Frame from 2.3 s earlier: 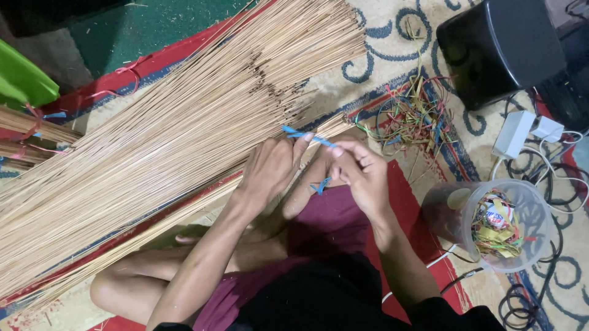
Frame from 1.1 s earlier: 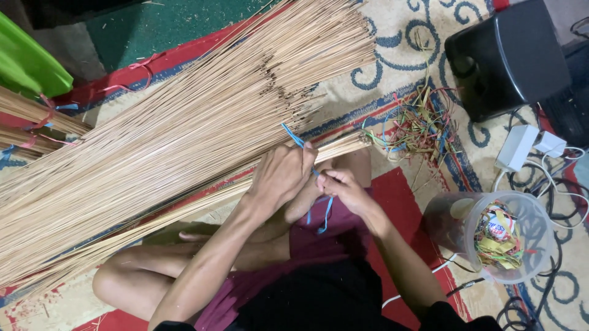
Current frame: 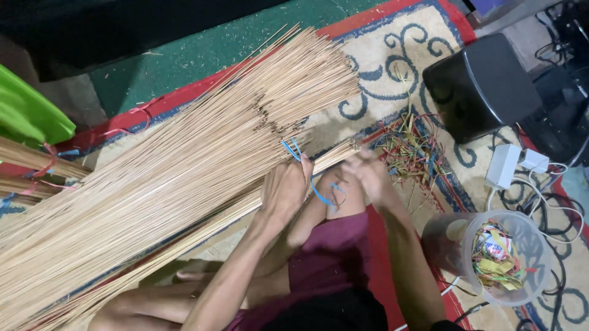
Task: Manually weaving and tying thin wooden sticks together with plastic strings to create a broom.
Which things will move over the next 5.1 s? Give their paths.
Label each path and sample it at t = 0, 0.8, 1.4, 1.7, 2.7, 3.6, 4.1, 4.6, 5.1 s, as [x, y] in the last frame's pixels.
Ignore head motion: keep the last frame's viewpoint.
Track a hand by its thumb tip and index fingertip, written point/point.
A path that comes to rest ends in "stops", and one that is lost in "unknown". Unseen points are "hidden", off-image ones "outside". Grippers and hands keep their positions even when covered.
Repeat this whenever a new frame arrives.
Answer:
thin bundle of wooden sticks: [195, 237] [174, 248] [162, 245] [149, 251] [161, 236] [164, 242] [175, 269] [175, 247] [203, 269]
blue plastic string: [312, 184] [323, 212] [313, 224] [297, 217] [296, 201] [291, 217] [299, 215] [291, 201] [344, 213]
left hand: [306, 153]/[301, 184] [315, 180]/[309, 200] [304, 191]/[297, 210] [283, 185]/[276, 209] [270, 162]/[263, 193] [274, 177]/[272, 213] [297, 204]/[291, 225] [271, 167]/[276, 200] [341, 206]/[337, 229]
right hand: [357, 162]/[362, 156] [321, 161]/[295, 140] [373, 145]/[306, 136] [368, 138]/[326, 130] [308, 221]/[318, 242] [299, 235]/[305, 260] [297, 193]/[314, 206] [312, 240]/[314, 265] [337, 189]/[351, 197]

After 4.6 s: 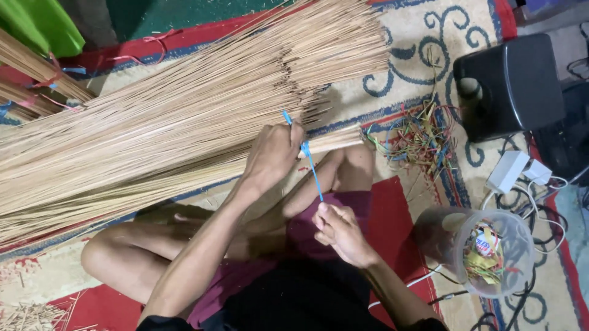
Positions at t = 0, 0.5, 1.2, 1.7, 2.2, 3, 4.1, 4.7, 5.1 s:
thin bundle of wooden sticks: [189, 182] [207, 212] [217, 199] [216, 198] [218, 197] [216, 198] [210, 200] stops
blue plastic string: [310, 161] [354, 186] [351, 175] [349, 160] [350, 176] [339, 184] [329, 181] [328, 186] [325, 182]
left hand: [300, 121]/[296, 157] [354, 178]/[343, 200] [343, 166]/[350, 165] [346, 166]/[349, 167] [327, 139]/[340, 171] [339, 182]/[336, 179] [328, 185]/[333, 190] [325, 183]/[325, 193] [324, 182]/[321, 189]
right hand: [322, 204]/[319, 228] [353, 160]/[364, 172] [352, 157]/[350, 167] [347, 175]/[348, 173] [352, 174]/[351, 169] [344, 174]/[339, 170] [339, 187]/[331, 171] [334, 189]/[328, 181] [331, 186]/[324, 176]

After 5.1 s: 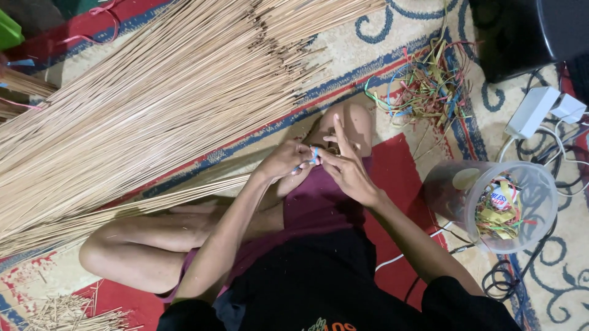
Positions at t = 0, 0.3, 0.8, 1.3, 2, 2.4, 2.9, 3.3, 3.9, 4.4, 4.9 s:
blue plastic string: [315, 155] [314, 156] [320, 153] [321, 152] [321, 150] [319, 147] [319, 142] [323, 142] [324, 152] [324, 139] [319, 135]
left hand: [314, 155]/[311, 164] [313, 156]/[311, 164] [307, 164]/[308, 156] [320, 154]/[319, 153] [310, 157]/[314, 153] [313, 154]/[315, 147] [315, 162]/[316, 169] [316, 170]/[316, 176] [296, 141]/[291, 140] [317, 162]/[313, 162] [327, 161]/[319, 166]
right hand: [321, 159]/[312, 149] [320, 159]/[311, 150] [328, 148]/[331, 151] [328, 142]/[330, 146] [320, 154]/[317, 148] [328, 139]/[331, 143] [318, 128]/[321, 126] [319, 123]/[318, 120] [324, 142]/[324, 138] [324, 143]/[325, 137] [321, 134]/[317, 137]

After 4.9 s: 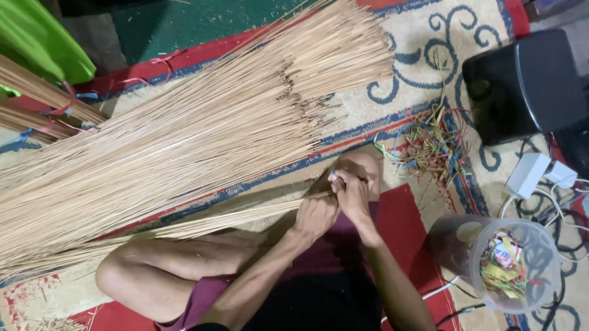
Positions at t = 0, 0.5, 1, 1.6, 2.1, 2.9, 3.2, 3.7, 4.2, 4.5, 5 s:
thin bundle of wooden sticks: [201, 225] [200, 225] [201, 225] [206, 230] [210, 223] [212, 222] stops
blue plastic string: [333, 177] [334, 177] [338, 192] [340, 199] [340, 196] [341, 198] [339, 194] [337, 192] [335, 193] [339, 196] [338, 197]
left hand: [339, 201]/[331, 205] [331, 203]/[329, 204] [333, 188]/[330, 198] [339, 193]/[340, 193] [338, 192]/[334, 187] [338, 197]/[342, 191] [341, 199]/[339, 190] [339, 195]/[336, 190] [334, 198]/[330, 186] [330, 194]/[330, 200] [329, 195]/[334, 193]
right hand: [335, 176]/[331, 178] [332, 174]/[331, 175] [342, 187]/[339, 183] [348, 197]/[349, 190] [348, 191]/[344, 186] [344, 194]/[340, 189] [342, 192]/[340, 185] [342, 197]/[343, 189] [343, 194]/[342, 189] stops

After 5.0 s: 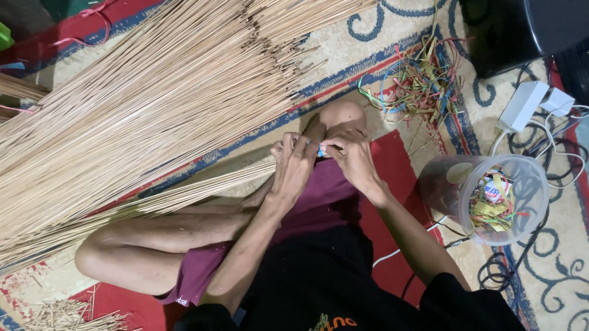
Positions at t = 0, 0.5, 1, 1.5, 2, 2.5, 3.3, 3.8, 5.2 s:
left hand: [311, 151]/[317, 149] [312, 156]/[316, 152] [315, 159]/[316, 152] [314, 157]/[317, 150] [313, 155]/[319, 141] [316, 158]/[318, 162] [315, 178]/[324, 174] [315, 170]/[315, 171] [312, 159]/[310, 161]
right hand: [325, 148]/[321, 140] [321, 149]/[318, 146] [322, 150]/[320, 147] [323, 154]/[319, 148] [322, 152]/[320, 147] [324, 154]/[319, 148] [324, 156]/[326, 151] [319, 158]/[327, 161] [318, 163]/[321, 162]

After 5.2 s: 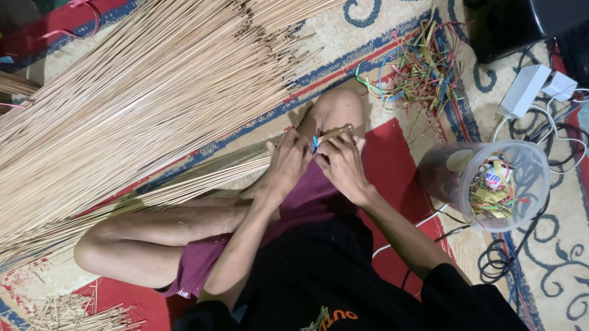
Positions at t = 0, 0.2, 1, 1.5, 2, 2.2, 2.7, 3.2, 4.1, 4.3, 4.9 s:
left hand: [310, 150]/[308, 151] [311, 150]/[307, 151] [314, 151]/[308, 155] [314, 153]/[308, 156] [315, 152]/[308, 157] [314, 154]/[308, 157] [313, 153]/[309, 157] [323, 150]/[310, 158] [314, 163]/[308, 166] [313, 162]/[309, 162] [311, 156]/[306, 156]
right hand: [316, 153]/[319, 153] [318, 150]/[321, 144] [322, 145]/[321, 140] [319, 146]/[318, 142] [322, 144]/[320, 142] [319, 145]/[322, 147] [318, 152]/[331, 149] [321, 152]/[334, 151] [320, 150]/[335, 148] [320, 151]/[331, 150] [327, 146]/[327, 140]

